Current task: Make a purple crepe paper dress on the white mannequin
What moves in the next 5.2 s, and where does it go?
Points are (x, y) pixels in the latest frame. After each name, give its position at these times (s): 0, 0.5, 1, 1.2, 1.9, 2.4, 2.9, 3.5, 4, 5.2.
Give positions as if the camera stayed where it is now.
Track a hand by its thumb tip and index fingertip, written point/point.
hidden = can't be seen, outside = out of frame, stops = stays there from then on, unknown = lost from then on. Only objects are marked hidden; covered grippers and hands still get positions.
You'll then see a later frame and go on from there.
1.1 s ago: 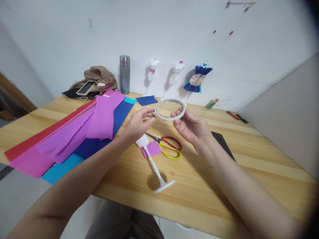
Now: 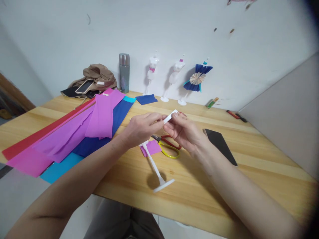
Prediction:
scissors with red and yellow handles: (165, 144) (165, 144) (165, 144) (165, 144) (165, 144) (163, 136) (166, 133) (172, 125) (172, 123) (176, 138)
white tape roll: (170, 118) (163, 123) (169, 120) (169, 119) (153, 108) (146, 103) (149, 103) (163, 109) (161, 108) (152, 103)
left hand: (160, 124)/(166, 125) (156, 121)/(155, 123) (158, 117)/(152, 120) (159, 118)/(153, 120) (143, 106)/(141, 108) (136, 103)/(135, 102) (138, 104)/(137, 104) (150, 109)/(146, 112) (152, 109)/(145, 113) (148, 107)/(143, 110)
right hand: (169, 113)/(173, 117) (160, 134)/(156, 126) (170, 124)/(172, 123) (171, 122)/(173, 121) (174, 126)/(173, 121) (170, 143)/(160, 134) unknown

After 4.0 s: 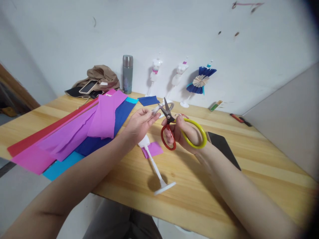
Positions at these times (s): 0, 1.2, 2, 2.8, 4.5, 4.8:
scissors with red and yellow handles: (175, 125) (177, 141) (182, 143) stops
white tape roll: (163, 110) (155, 105) (168, 113) (164, 120) (175, 132) (178, 133)
small strip of double-sided tape: hidden hidden (167, 120) hidden (152, 120) (154, 119)
left hand: (154, 111)/(148, 115) (150, 108)/(146, 111) (167, 121)/(157, 123) (162, 123)/(153, 122) stops
right hand: (173, 115)/(164, 124) (179, 140)/(172, 137) (169, 120)/(173, 124) (185, 125)/(174, 117) (185, 135)/(187, 134) (182, 131)/(187, 132)

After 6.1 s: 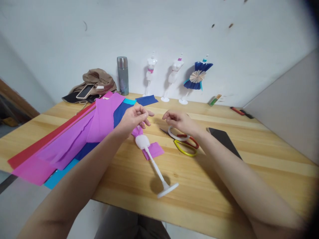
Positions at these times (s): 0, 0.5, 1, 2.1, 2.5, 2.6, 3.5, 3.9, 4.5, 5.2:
small strip of double-sided tape: (147, 115) hidden hidden hidden hidden hidden (136, 126) stops
left hand: (150, 114)/(145, 116) (150, 113)/(145, 115) (149, 113)/(143, 115) (147, 112)/(142, 114) (149, 119)/(142, 119) (149, 121)/(143, 120) (142, 122)/(138, 119) (139, 122)/(137, 121) (139, 121)/(143, 117) (145, 115)/(137, 120)
right hand: (166, 120)/(164, 121) (157, 127)/(148, 128) (155, 130)/(145, 131) (164, 141)/(170, 145) (159, 133)/(170, 140) (161, 127)/(163, 131) (145, 124)/(151, 127) (145, 126)/(151, 130) (142, 127)/(149, 131) (144, 120)/(150, 127)

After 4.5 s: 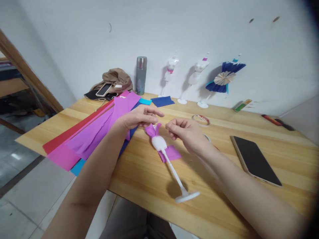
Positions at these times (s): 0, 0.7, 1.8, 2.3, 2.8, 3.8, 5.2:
white mannequin with purple paper bodice: (159, 143) (159, 143) (159, 143) (164, 147) (168, 149) (168, 149) (163, 149)
left hand: (161, 122)/(164, 118) (167, 115)/(158, 120) (152, 102)/(144, 107) (157, 108)/(152, 110) (167, 119)/(164, 120) (165, 121)/(161, 123) unknown
right hand: (164, 127)/(170, 133) (166, 121)/(170, 128) (160, 142)/(176, 150) (179, 160)/(190, 162) (181, 140)/(182, 139) (181, 133)/(187, 138) (160, 143)/(162, 149)

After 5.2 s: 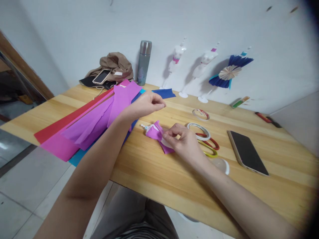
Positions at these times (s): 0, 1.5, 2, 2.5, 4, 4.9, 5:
small strip of double-sided tape: hidden (165, 129) (158, 129) (157, 130) (157, 128) stops
right hand: (163, 134)/(165, 141) (169, 133)/(173, 140) (166, 133)/(171, 140) (169, 132)/(172, 138) (165, 133)/(165, 137) stops

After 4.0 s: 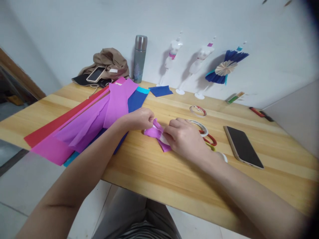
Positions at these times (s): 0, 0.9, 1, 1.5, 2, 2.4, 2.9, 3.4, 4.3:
left hand: (148, 126)/(147, 126) (148, 126)/(147, 127) (149, 126)/(147, 127) (154, 121)/(153, 121) (168, 107)/(157, 118) (170, 114)/(160, 126) (165, 118)/(161, 119) (162, 111)/(158, 113) (159, 122)/(157, 123)
right hand: (163, 131)/(164, 135) (162, 129)/(163, 135) (163, 128)/(163, 133) (166, 124)/(170, 130) (170, 125)/(171, 131) (174, 122)/(173, 130) (176, 119)/(173, 121) (190, 110)/(189, 100) (169, 127)/(170, 131)

